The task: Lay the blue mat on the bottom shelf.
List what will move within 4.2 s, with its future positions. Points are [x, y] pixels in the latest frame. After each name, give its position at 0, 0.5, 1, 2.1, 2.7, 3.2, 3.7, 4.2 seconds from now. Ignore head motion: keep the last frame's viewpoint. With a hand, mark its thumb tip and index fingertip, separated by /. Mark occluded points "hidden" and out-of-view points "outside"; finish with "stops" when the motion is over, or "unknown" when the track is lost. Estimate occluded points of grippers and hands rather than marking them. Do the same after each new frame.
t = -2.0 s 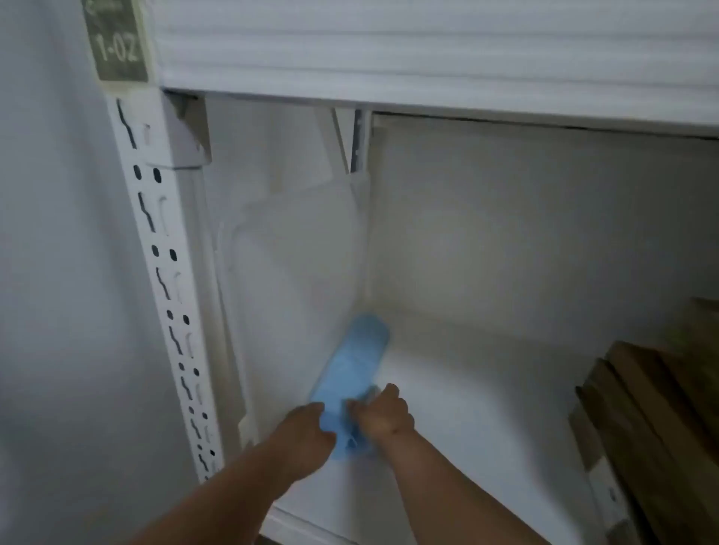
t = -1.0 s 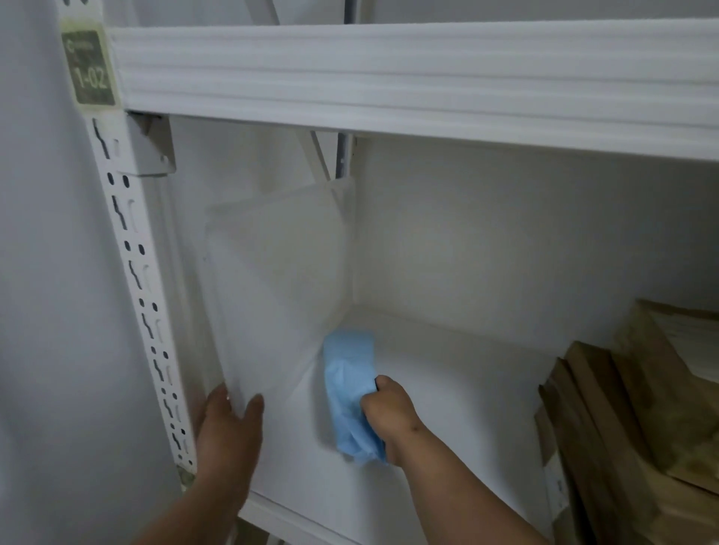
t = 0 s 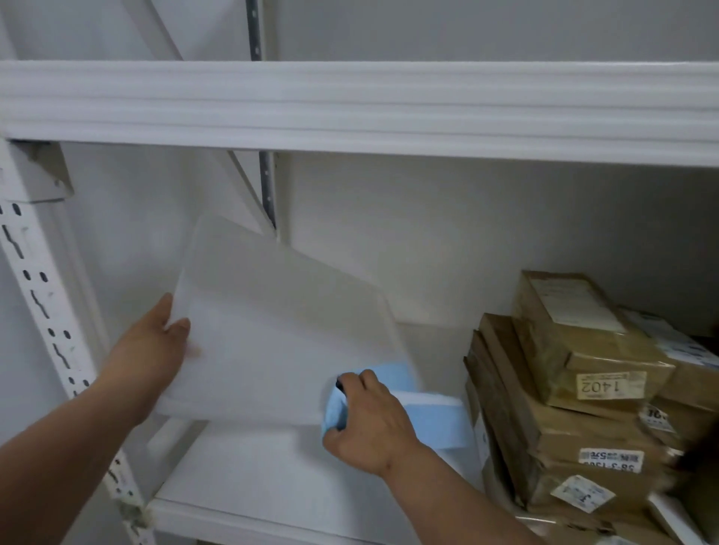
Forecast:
blue and white mat: [407, 410] [409, 424] [406, 451] [349, 464] [332, 396] [322, 358] [311, 443] [319, 447]
translucent plastic tray: [281, 331] [297, 366] [316, 397] [311, 544] stops
left hand: [183, 321]/[174, 295] [210, 332]/[205, 329] [227, 384]/[226, 382] [278, 389]/[271, 381] [311, 385]/[337, 350] [276, 339]/[290, 332] [270, 405]/[242, 381] [302, 467]/[275, 429]
right hand: [328, 428]/[337, 387] [300, 450]/[326, 410] [308, 467]/[321, 444] [312, 399]/[324, 404] [340, 328]/[336, 332] [340, 350]/[338, 347] [391, 440]/[391, 439] [382, 446]/[388, 443]

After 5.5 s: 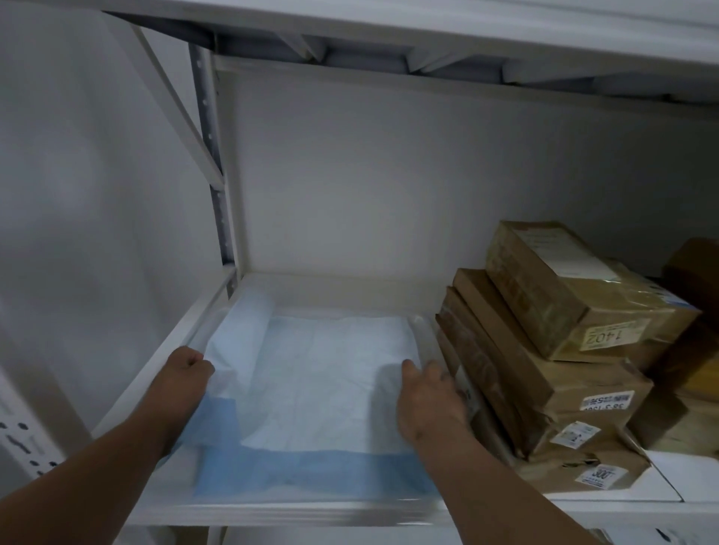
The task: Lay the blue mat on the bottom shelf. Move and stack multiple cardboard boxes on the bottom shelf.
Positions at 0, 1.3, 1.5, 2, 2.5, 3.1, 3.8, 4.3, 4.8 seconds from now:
blue and white mat: [315, 399] [294, 402] [296, 401] [301, 403] [307, 400] [308, 397] [307, 395] [300, 409] [300, 409]
left hand: [204, 366]/[206, 370] [189, 394]/[172, 363] [203, 393]/[212, 358] [250, 418]/[227, 373] [267, 467]/[247, 383] [279, 450]/[258, 384] [280, 446]/[260, 378] [325, 417]/[300, 356] [440, 343]/[424, 316]
right hand: [413, 391]/[411, 356] [380, 393]/[376, 379] [377, 388]/[376, 378] [351, 395]/[380, 374] [359, 408]/[382, 367] [351, 413]/[375, 369] [350, 408]/[376, 365] [357, 382]/[366, 351] [490, 261]/[479, 253]

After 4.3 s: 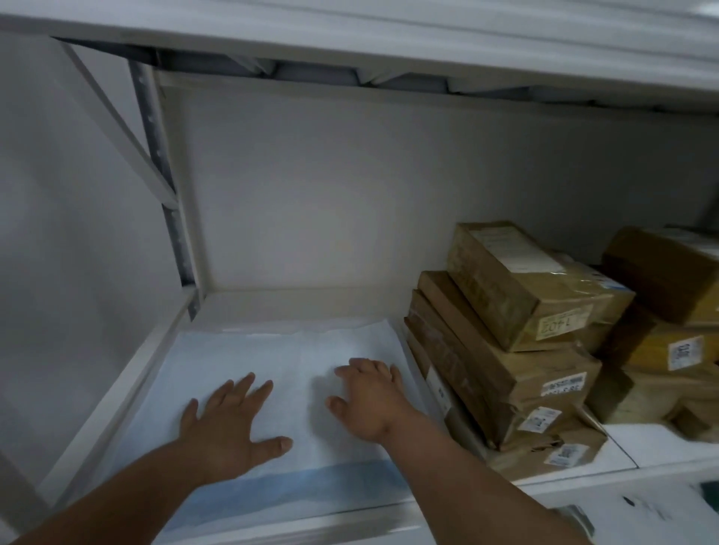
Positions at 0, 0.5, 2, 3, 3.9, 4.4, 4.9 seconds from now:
taped cardboard box labeled 1402: [520, 283] [520, 283] [438, 285] [177, 372] [176, 374] [177, 371] [161, 369]
flat cardboard box labeled 58-3: [503, 351] [503, 351] [483, 335] [310, 350] [259, 375] [254, 383] [239, 379]
cardboard box labeled 3004: [489, 393] [489, 393] [489, 393] [489, 393] [489, 393] [489, 393] [521, 360]
left hand: [299, 435]/[270, 375] [407, 346]/[391, 322] [453, 298]/[468, 307] [148, 372]/[165, 391] [125, 372]/[151, 386] [132, 356]/[124, 358] [337, 328]/[336, 318]
right hand: [330, 394]/[338, 362] [444, 265]/[434, 257] [544, 328]/[541, 326] [345, 353]/[342, 347] [288, 370]/[287, 371] [267, 399]/[298, 376] [426, 321]/[431, 306]

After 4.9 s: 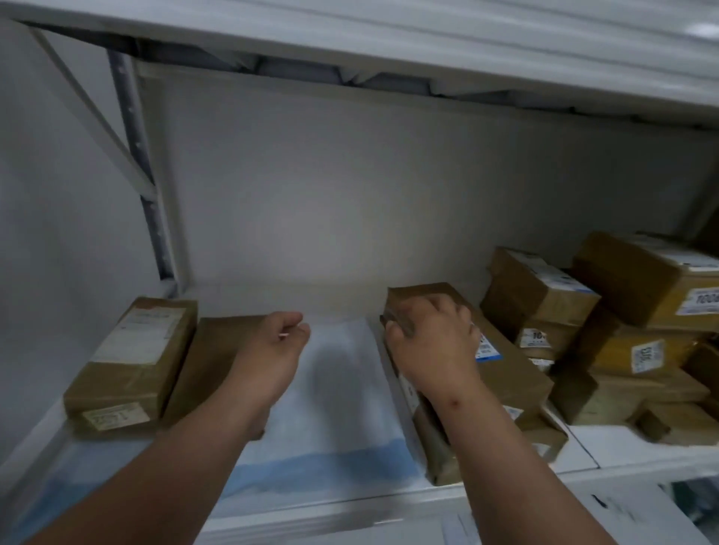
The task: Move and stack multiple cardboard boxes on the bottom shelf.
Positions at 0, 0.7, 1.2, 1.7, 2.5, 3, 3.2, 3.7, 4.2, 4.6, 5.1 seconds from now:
cardboard box labeled 3004: [489, 360] [438, 347] [389, 337] [313, 357] [309, 346] [226, 351] [225, 351] [209, 348] stops
wide cardboard box labeled 300: [449, 444] [449, 444] [449, 444] [449, 444] [449, 444] [449, 444] [449, 444] [449, 444] [454, 390] [445, 359] [370, 337]
left hand: [304, 322]/[305, 313] [439, 349]/[435, 355] [379, 344]/[375, 343] [285, 351]/[290, 349] [270, 360]/[274, 332] [178, 355]/[181, 331] [181, 371]/[176, 344] [336, 353]/[339, 336] [447, 405]/[443, 425] [450, 363]/[441, 338] [342, 347]/[346, 323]
right hand: [393, 318]/[401, 303] [493, 327]/[486, 324] [441, 344]/[428, 340] [345, 359]/[344, 359] [339, 358]/[338, 355] [255, 347]/[262, 350] [241, 358]/[248, 355] [372, 338]/[380, 325] [495, 408]/[515, 395] [490, 374]/[496, 373] [428, 354]/[422, 347]

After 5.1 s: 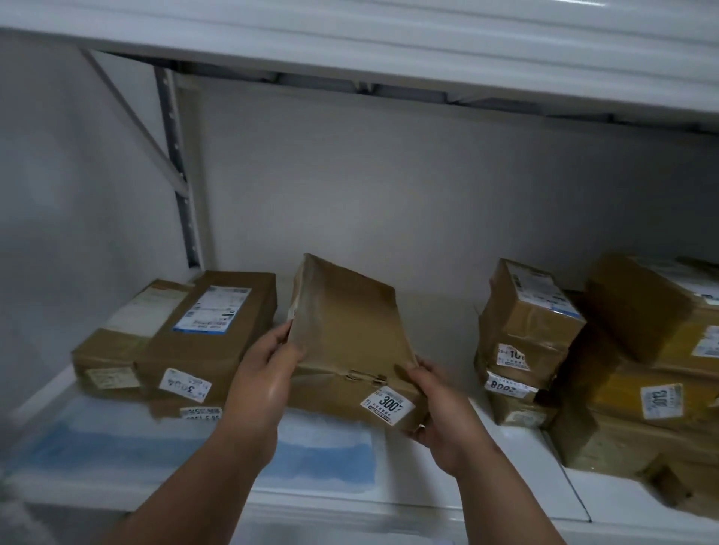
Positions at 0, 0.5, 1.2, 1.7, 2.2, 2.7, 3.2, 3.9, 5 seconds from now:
wide cardboard box labeled 300: [351, 339] [289, 314] [310, 358] [306, 362] [314, 353] stops
small box with blue-edged label: [536, 301] [536, 301] [536, 301] [536, 301] [536, 301] [536, 301] [536, 301] [495, 273] [128, 251]
small box labeled 100: [519, 351] [519, 351] [519, 351] [519, 351] [519, 351] [519, 351] [519, 351] [479, 333] [232, 299]
left hand: [302, 342]/[311, 320] [243, 330]/[253, 313] [291, 375]/[284, 355] [244, 453]/[247, 440] [304, 434]/[300, 426] [434, 372]/[437, 357] [492, 292]/[476, 311] [461, 277]/[481, 279] [103, 264]/[133, 270]
right hand: [402, 363]/[400, 356] [362, 338]/[362, 325] [363, 374]/[366, 367] [363, 382]/[366, 374] [387, 369]/[390, 364] [496, 367]/[492, 357] [544, 333]/[589, 322] [520, 304]/[526, 289] [229, 306]/[234, 287]

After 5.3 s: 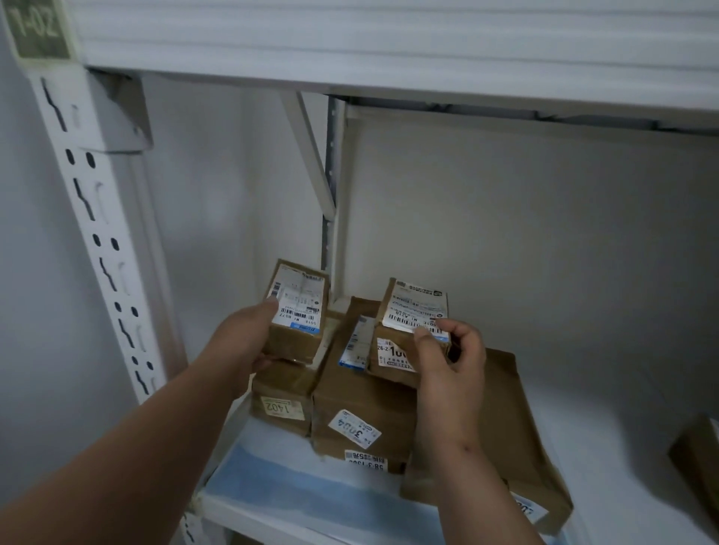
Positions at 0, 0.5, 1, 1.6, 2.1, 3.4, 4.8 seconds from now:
small box with blue-edged label: [295, 309] [306, 319] [300, 345] [308, 347] [315, 348] stops
small box labeled 100: [410, 329] [363, 302] [322, 289] [331, 288] [331, 288] hidden hidden
small flat box labeled 2008: [701, 455] [701, 455] [701, 455] [701, 455] [701, 455] [658, 433] [356, 252]
small brown box labeled 5005: outside outside outside outside outside [658, 470] [385, 320]
left hand: [274, 296]/[283, 310] [276, 298]/[280, 317] [271, 283]/[303, 323] [304, 263]/[291, 246] [615, 383]/[605, 369] [655, 443]/[658, 452] [327, 264]/[326, 267]
right hand: [415, 327]/[432, 318] [386, 296]/[393, 294] [329, 282]/[342, 273] [393, 315]/[399, 305] [674, 443]/[682, 426] outside/[698, 468] [401, 315]/[401, 320]

